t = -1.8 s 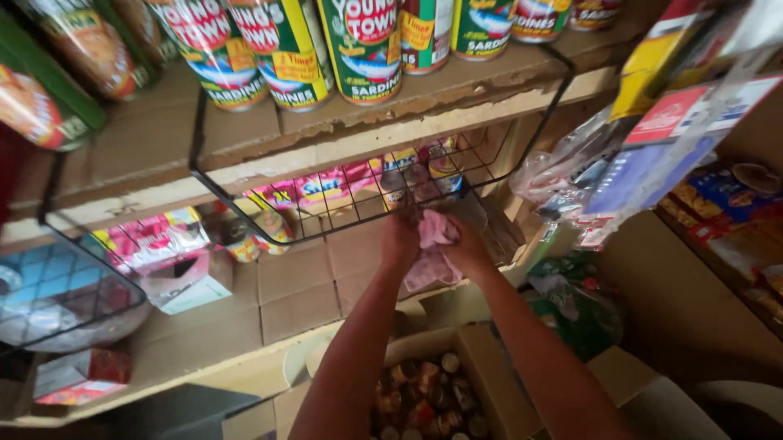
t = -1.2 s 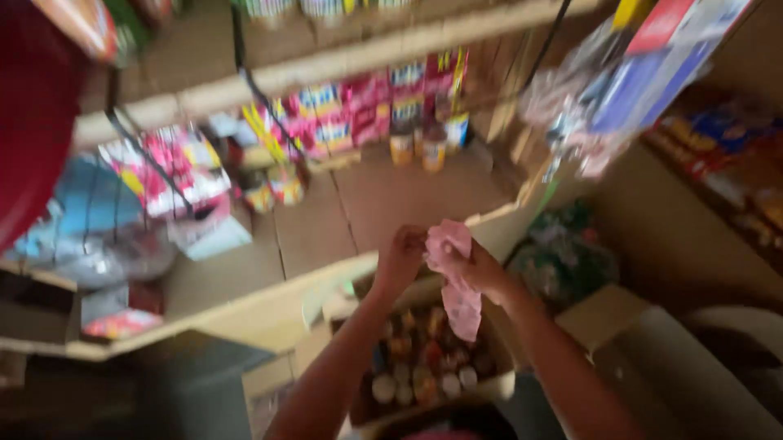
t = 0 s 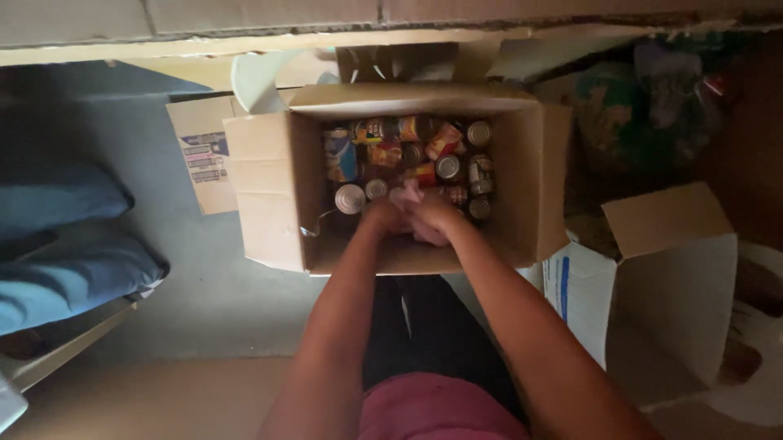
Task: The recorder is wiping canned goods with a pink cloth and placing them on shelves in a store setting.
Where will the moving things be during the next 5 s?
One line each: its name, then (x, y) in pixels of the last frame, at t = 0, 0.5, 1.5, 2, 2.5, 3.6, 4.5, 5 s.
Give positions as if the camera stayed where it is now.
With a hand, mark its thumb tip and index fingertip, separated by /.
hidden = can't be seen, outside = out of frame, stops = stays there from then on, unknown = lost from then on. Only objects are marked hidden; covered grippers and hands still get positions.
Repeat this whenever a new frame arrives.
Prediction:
pink cloth: (420, 214) (447, 208) (616, 319) (679, 311) (511, 247) (219, 19) (435, 174) (444, 167)
red and yellow Lucky 7 can: (417, 225) (430, 240) (533, 302) (613, 354) (509, 375) outside outside outside
left hand: (401, 196)/(400, 202) (403, 219)/(434, 227) (549, 326)/(537, 239) (593, 345)/(587, 216) (506, 296)/(498, 183) outside (355, 139)/(366, 122) (365, 159)/(367, 154)
right hand: (402, 204)/(408, 200) (437, 231)/(446, 193) (614, 322)/(638, 231) (663, 339)/(749, 245) (553, 230)/(527, 193) outside (425, 142)/(417, 117) (444, 156)/(437, 136)

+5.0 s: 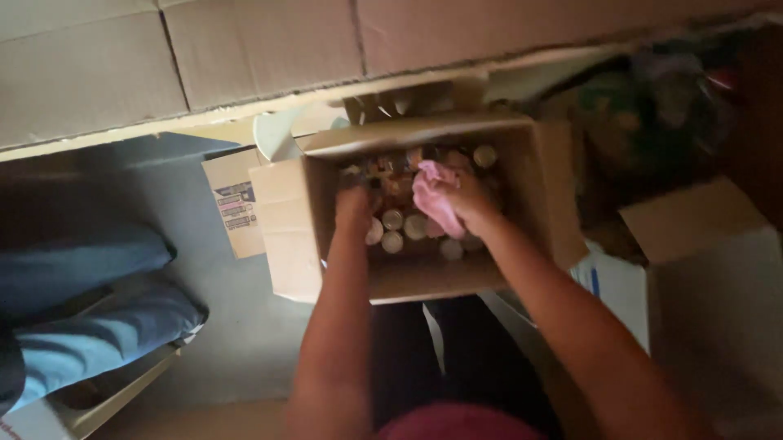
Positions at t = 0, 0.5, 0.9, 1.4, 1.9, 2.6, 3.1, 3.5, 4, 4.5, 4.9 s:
pink cloth: (436, 196) (403, 192) (413, 228) (575, 337) (645, 325) outside hidden hidden hidden hidden hidden
Young's Town sardine can: hidden hidden hidden (473, 241) (654, 435) hidden hidden hidden hidden hidden hidden
left hand: (368, 188)/(371, 183) (384, 166)/(395, 179) (402, 217)/(413, 201) (478, 271)/(455, 189) outside/(703, 356) unknown
right hand: (434, 186)/(428, 167) (396, 194)/(392, 182) (410, 235)/(409, 199) (581, 349)/(555, 249) (670, 328)/(698, 229) outside unknown

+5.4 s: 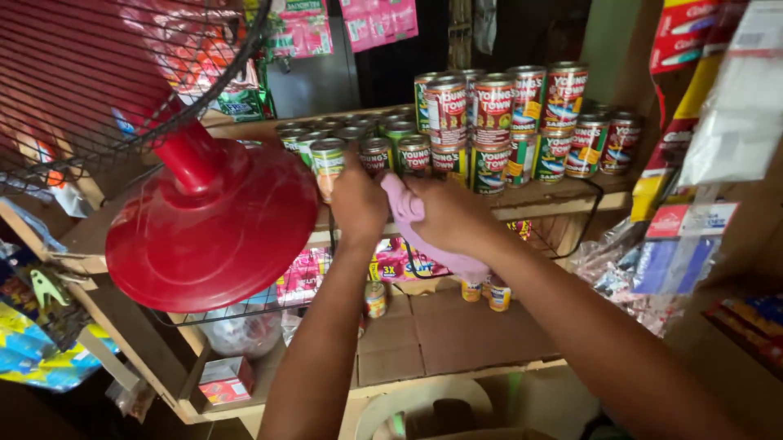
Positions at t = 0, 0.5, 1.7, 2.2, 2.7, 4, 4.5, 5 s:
pink cloth: (418, 230) (423, 232) outside outside outside (527, 385) (498, 419) outside
blue and white Angel milk can: hidden hidden outside outside outside (520, 436) outside (466, 436)
left hand: (381, 169)/(356, 143) (383, 183)/(352, 146) outside outside outside (465, 410)/(536, 425) (477, 402)/(505, 395) (431, 408)/(466, 401)
right hand: (411, 220)/(400, 189) (421, 229)/(406, 185) outside outside outside (536, 388)/(526, 373) (514, 430)/(506, 403) outside

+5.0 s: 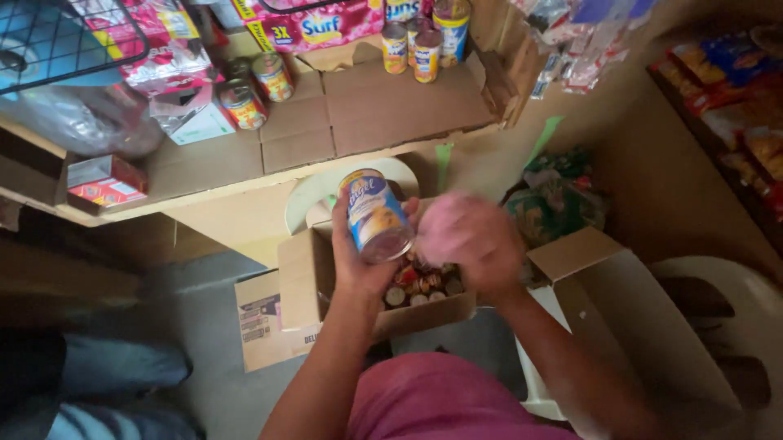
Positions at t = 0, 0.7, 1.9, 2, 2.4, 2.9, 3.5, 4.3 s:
pink cloth: (450, 229) (473, 219) (473, 84) (469, 102) (471, 89) (450, 125) (392, 238) (385, 216)
blue and white Angel milk can: (374, 216) (437, 157) (454, 63) (458, 62) (460, 46) (443, 36) stops
left hand: (338, 193)/(379, 183) (427, 140)/(423, 124) (456, 101)/(446, 72) (453, 92)/(440, 52) (456, 71)/(441, 59) (426, 138)/(428, 143) (378, 220)/(378, 215) (376, 220)/(368, 204)
right hand: (451, 247)/(435, 254) (457, 190)/(467, 159) (459, 84)/(487, 36) (456, 85)/(490, 45) (463, 75)/(486, 57) (447, 119)/(452, 113) (398, 210)/(382, 218) (379, 217)/(381, 210)

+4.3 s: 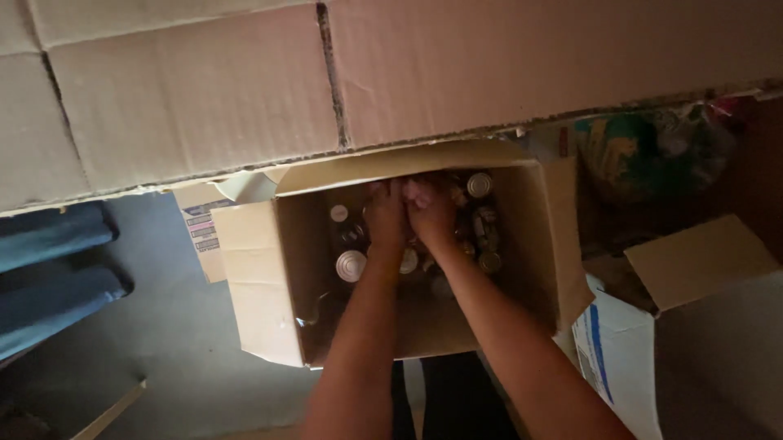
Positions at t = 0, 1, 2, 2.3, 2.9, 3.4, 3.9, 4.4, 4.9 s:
pink cloth: (418, 193) (485, 315) (468, 312) (479, 340) (434, 267) (417, 59) outside outside (443, 250)
small orange Argentina can: hidden (442, 294) (429, 310) (424, 314) (383, 251) outside outside outside outside
left hand: (404, 200)/(395, 173) (420, 279)/(437, 263) (407, 289)/(446, 290) (403, 299)/(428, 290) (363, 284)/(348, 230) (360, 62)/outside outside outside (381, 257)/(383, 242)
right hand: (409, 193)/(413, 181) (472, 327)/(479, 276) (462, 321)/(460, 286) (470, 347)/(478, 303) (405, 275)/(407, 229) (384, 60)/(400, 3) outside outside (424, 250)/(428, 219)

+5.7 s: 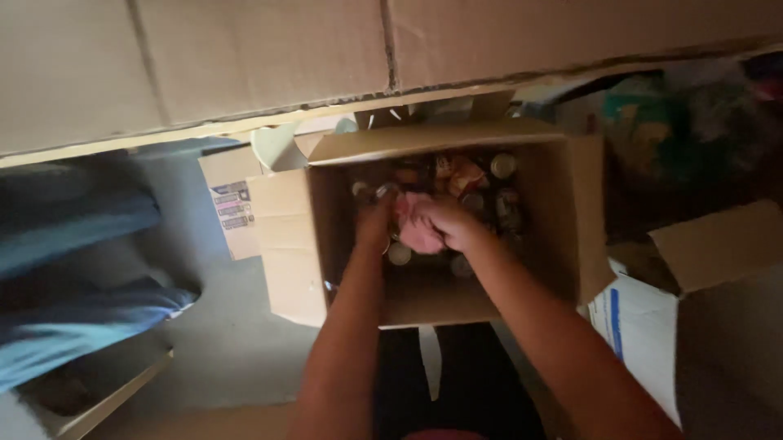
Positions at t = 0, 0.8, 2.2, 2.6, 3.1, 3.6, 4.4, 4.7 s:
pink cloth: (418, 222) (604, 340) (445, 109) outside outside outside hidden hidden
short red and orange can: hidden (550, 388) (381, 72) outside outside outside hidden hidden
left hand: (394, 192)/(372, 186) (488, 281)/(554, 269) (424, 98)/outside outside outside (334, 9)/outside (460, 214)/(456, 199) (469, 218)/(462, 196)
right hand: (411, 215)/(409, 217) (591, 333)/(617, 285) (400, 132)/(428, 5) outside outside outside (471, 206)/(469, 199) (465, 211)/(466, 194)

